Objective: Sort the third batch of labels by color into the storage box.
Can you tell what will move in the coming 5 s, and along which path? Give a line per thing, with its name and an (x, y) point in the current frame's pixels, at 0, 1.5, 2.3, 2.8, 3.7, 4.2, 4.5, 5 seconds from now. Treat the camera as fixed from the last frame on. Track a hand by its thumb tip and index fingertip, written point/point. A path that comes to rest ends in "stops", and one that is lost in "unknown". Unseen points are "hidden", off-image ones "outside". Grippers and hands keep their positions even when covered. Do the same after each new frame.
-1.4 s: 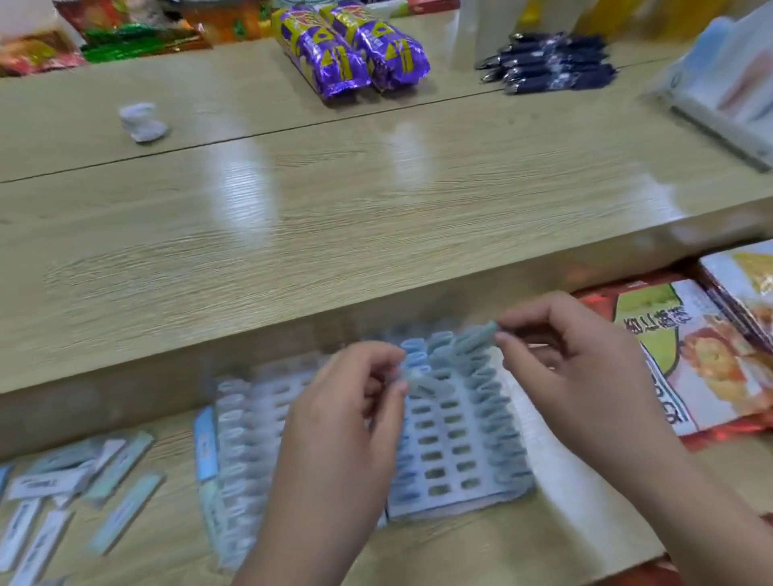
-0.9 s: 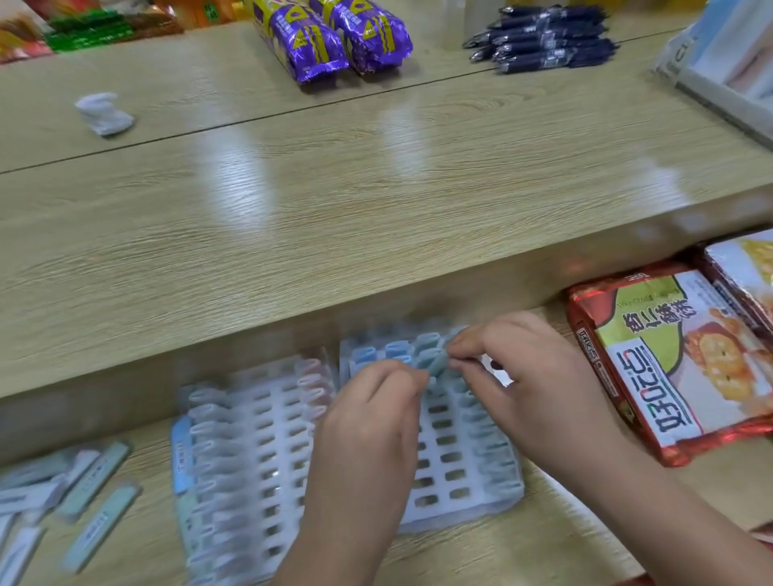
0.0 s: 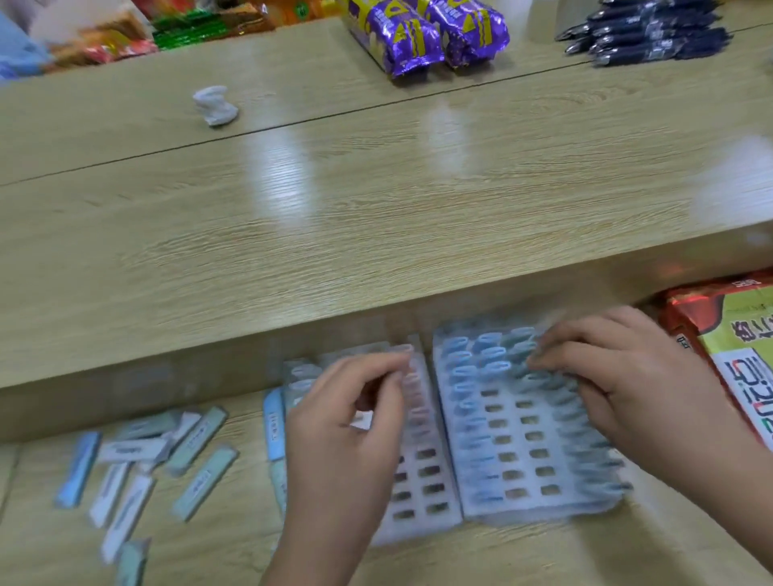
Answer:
green label: (205, 483) (199, 434) (529, 406) hidden hidden hidden hidden hidden
green label: (197, 440) (342, 454) (550, 388) (539, 383) hidden hidden hidden hidden
green label: (130, 564) (130, 564) (130, 564) (130, 564) (96, 584) (106, 556) (80, 508) (412, 443)
green label: (279, 486) (279, 486) (279, 486) (279, 486) (242, 494) (223, 498) (167, 506) (540, 411)
left hand: (394, 376)/(420, 363) (140, 464)/(113, 446) (525, 414)/(532, 411) (536, 421)/(547, 413) (141, 569)/(99, 555) (137, 544)/(121, 531) (114, 503)/(107, 504) (421, 450)/(417, 426)
right hand: (586, 371)/(541, 365) (381, 453)/(363, 442) (574, 391)/(561, 379) (580, 399)/(550, 387) (266, 540)/(252, 514) (274, 546)/(241, 519) (184, 499)/(163, 482) (576, 416)/(565, 394)

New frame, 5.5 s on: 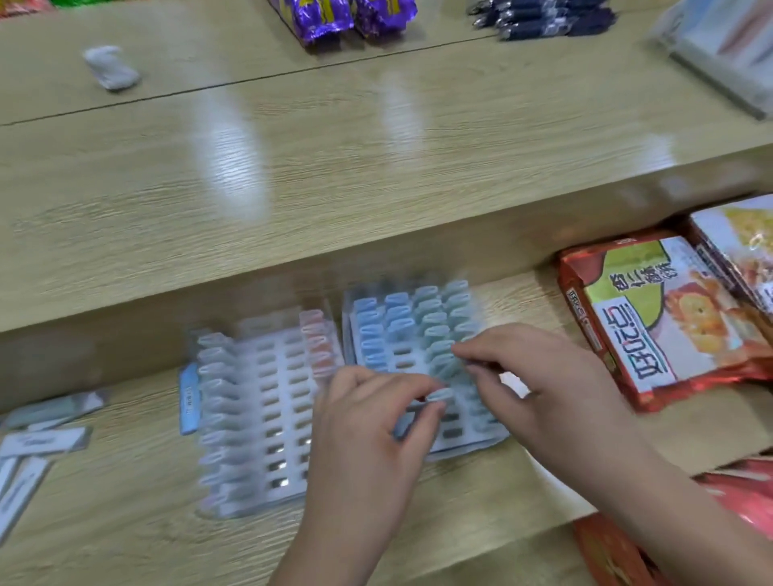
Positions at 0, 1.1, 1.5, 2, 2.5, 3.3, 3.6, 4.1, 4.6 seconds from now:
white label: (18, 495) (18, 495) (23, 483) (11, 488) (139, 403) (231, 338) hidden hidden hidden
white label: (44, 441) (44, 441) (44, 441) (22, 440) (256, 333) (256, 327) (261, 331) hidden hidden
left hand: (446, 400)/(444, 387) (260, 417)/(260, 396) outside outside (114, 412)/(69, 382) (220, 359)/(227, 333) (241, 385)/(247, 348) (200, 372)/(208, 368) (9, 489)/outside
right hand: (473, 371)/(456, 352) (329, 396)/(321, 388) (31, 465)/(30, 430) (16, 452)/(26, 433) (276, 337)/(251, 312) (260, 325)/(266, 317) (270, 332)/(264, 325) (247, 341)/(220, 320) (43, 416)/(66, 386)

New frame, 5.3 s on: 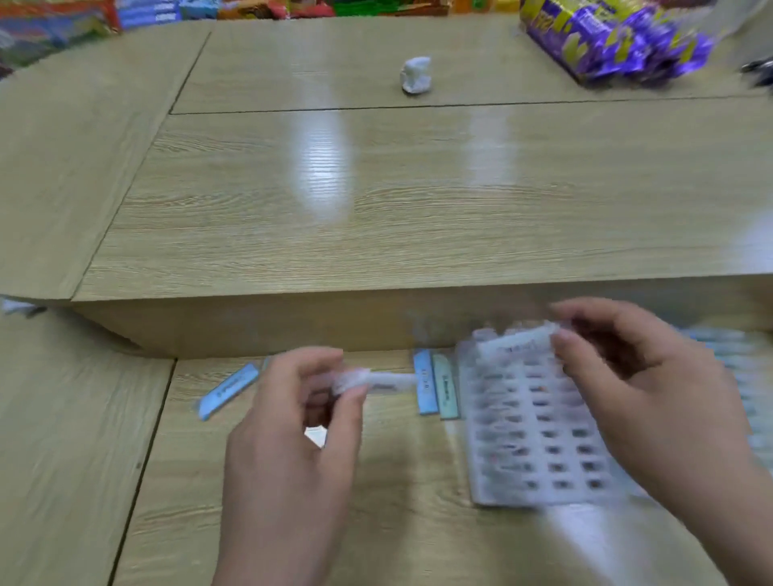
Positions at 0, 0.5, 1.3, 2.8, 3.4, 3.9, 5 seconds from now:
white label: (374, 382) (538, 362) (507, 364) hidden hidden hidden hidden
white label: (517, 343) (545, 352) (514, 353) hidden hidden hidden hidden
blue label: (228, 390) (228, 390) (228, 390) (416, 371) (711, 403) (676, 364) (672, 356)
green label: (297, 362) (297, 362) (297, 362) (553, 390) outside outside (765, 429)
left hand: (367, 394)/(356, 365) (544, 374)/(553, 360) (522, 393)/(527, 374) (398, 378)/(408, 356) (709, 395)/(721, 368) (680, 379)/(687, 359) (630, 391)/(674, 353)
right hand: (551, 337)/(546, 319) (570, 360)/(567, 349) (569, 370)/(528, 358) (581, 401)/(586, 361) outside outside outside/(744, 426)

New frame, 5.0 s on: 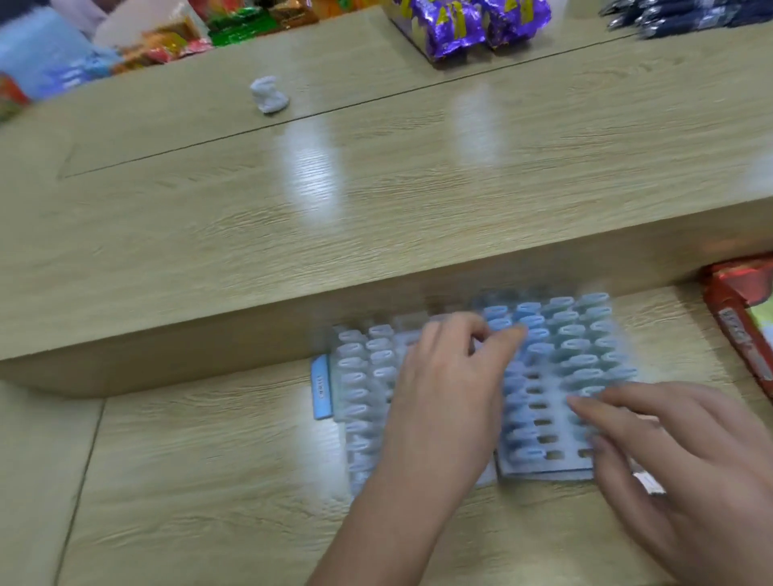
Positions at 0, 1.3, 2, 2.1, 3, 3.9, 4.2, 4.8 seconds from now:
blue label: (321, 387) (182, 459) (194, 474) (184, 477) (518, 374) (545, 353) (543, 365) hidden
green label: hidden (221, 444) (205, 424) (214, 450) (725, 431) (635, 435) (641, 445) hidden
left hand: (480, 374)/(513, 331) (186, 457)/(189, 424) (204, 486)/(211, 463) (200, 482)/(200, 469) (495, 371)/(533, 355) (534, 356)/(542, 336) (539, 363)/(534, 364) (345, 517)/(339, 458)
right hand: (604, 421)/(577, 396) (255, 448)/(257, 428) (230, 414)/(234, 414) (229, 407)/(235, 410) (771, 423)/(763, 387) (640, 452)/(625, 435) (645, 453)/(634, 448) (492, 560)/(462, 495)

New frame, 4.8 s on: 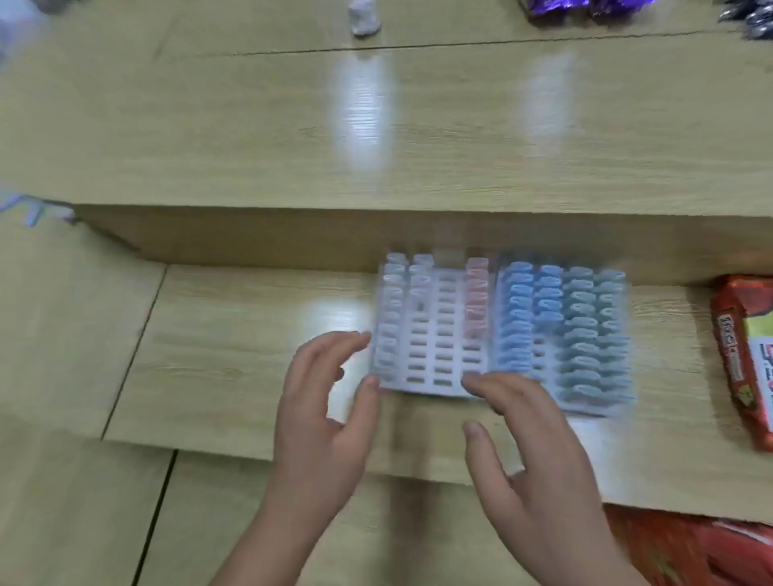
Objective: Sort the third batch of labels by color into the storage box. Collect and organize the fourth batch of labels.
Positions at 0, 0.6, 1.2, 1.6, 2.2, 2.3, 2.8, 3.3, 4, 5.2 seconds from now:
bunch of white labels: hidden hidden hidden (30, 157) (30, 157) (30, 157) (30, 157) (30, 157) (31, 156) (44, 179)
blue label: hidden hidden hidden (5, 156) (5, 156) (5, 156) (5, 156) (5, 156) (14, 157) (40, 153)
left hand: (370, 377)/(374, 336) outside outside outside outside outside outside outside outside/(46, 136) outside/(53, 146)
right hand: (472, 430)/(460, 386) outside outside outside outside outside outside outside outside/(21, 155) (27, 181)/(47, 172)

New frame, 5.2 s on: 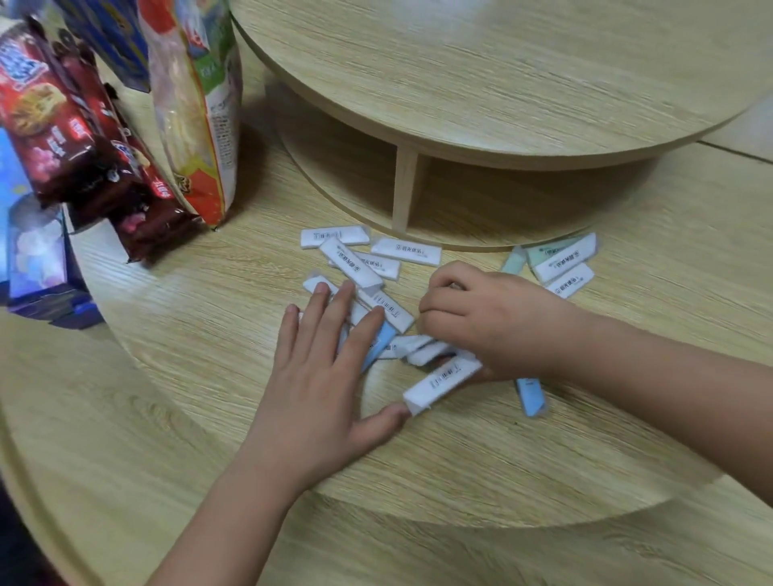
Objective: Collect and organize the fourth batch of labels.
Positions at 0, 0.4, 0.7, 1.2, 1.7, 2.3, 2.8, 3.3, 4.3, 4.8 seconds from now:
bunch of white labels: (429, 348) (432, 300) (466, 274) (473, 267) (447, 258) (427, 256) (472, 294) (470, 292) (456, 259) (522, 280)
green label: (552, 250) (552, 250) (552, 250) (552, 250) (552, 250) (561, 249) (548, 250) (550, 277) hidden hidden
white label: (565, 257) (565, 257) (565, 257) (565, 257) (565, 257) (582, 267) (565, 279) (577, 293) hidden hidden
white label: (571, 282) (571, 282) (571, 282) (571, 282) (571, 282) (571, 282) (574, 309) (604, 306) (705, 294) (705, 294)
blue label: (378, 344) (388, 332) (367, 351) stops
left hand: (408, 405)/(376, 311) (456, 411)/(383, 291) (534, 329)/(422, 216) (517, 264)/(496, 224) (446, 237)/(461, 230) (468, 246)/(439, 286) (498, 300)/(500, 288) (507, 292)/(522, 289) (502, 243)/(502, 264) (578, 289)/(557, 272)
right hand: (446, 362)/(431, 329) (441, 312)/(433, 288) (436, 292)/(451, 300) (471, 302)/(458, 251) (473, 288)/(476, 213) (609, 268)/(591, 229) (560, 317)/(547, 258) (563, 303)/(554, 258) (566, 249)/(539, 223) (638, 213)/(510, 201)

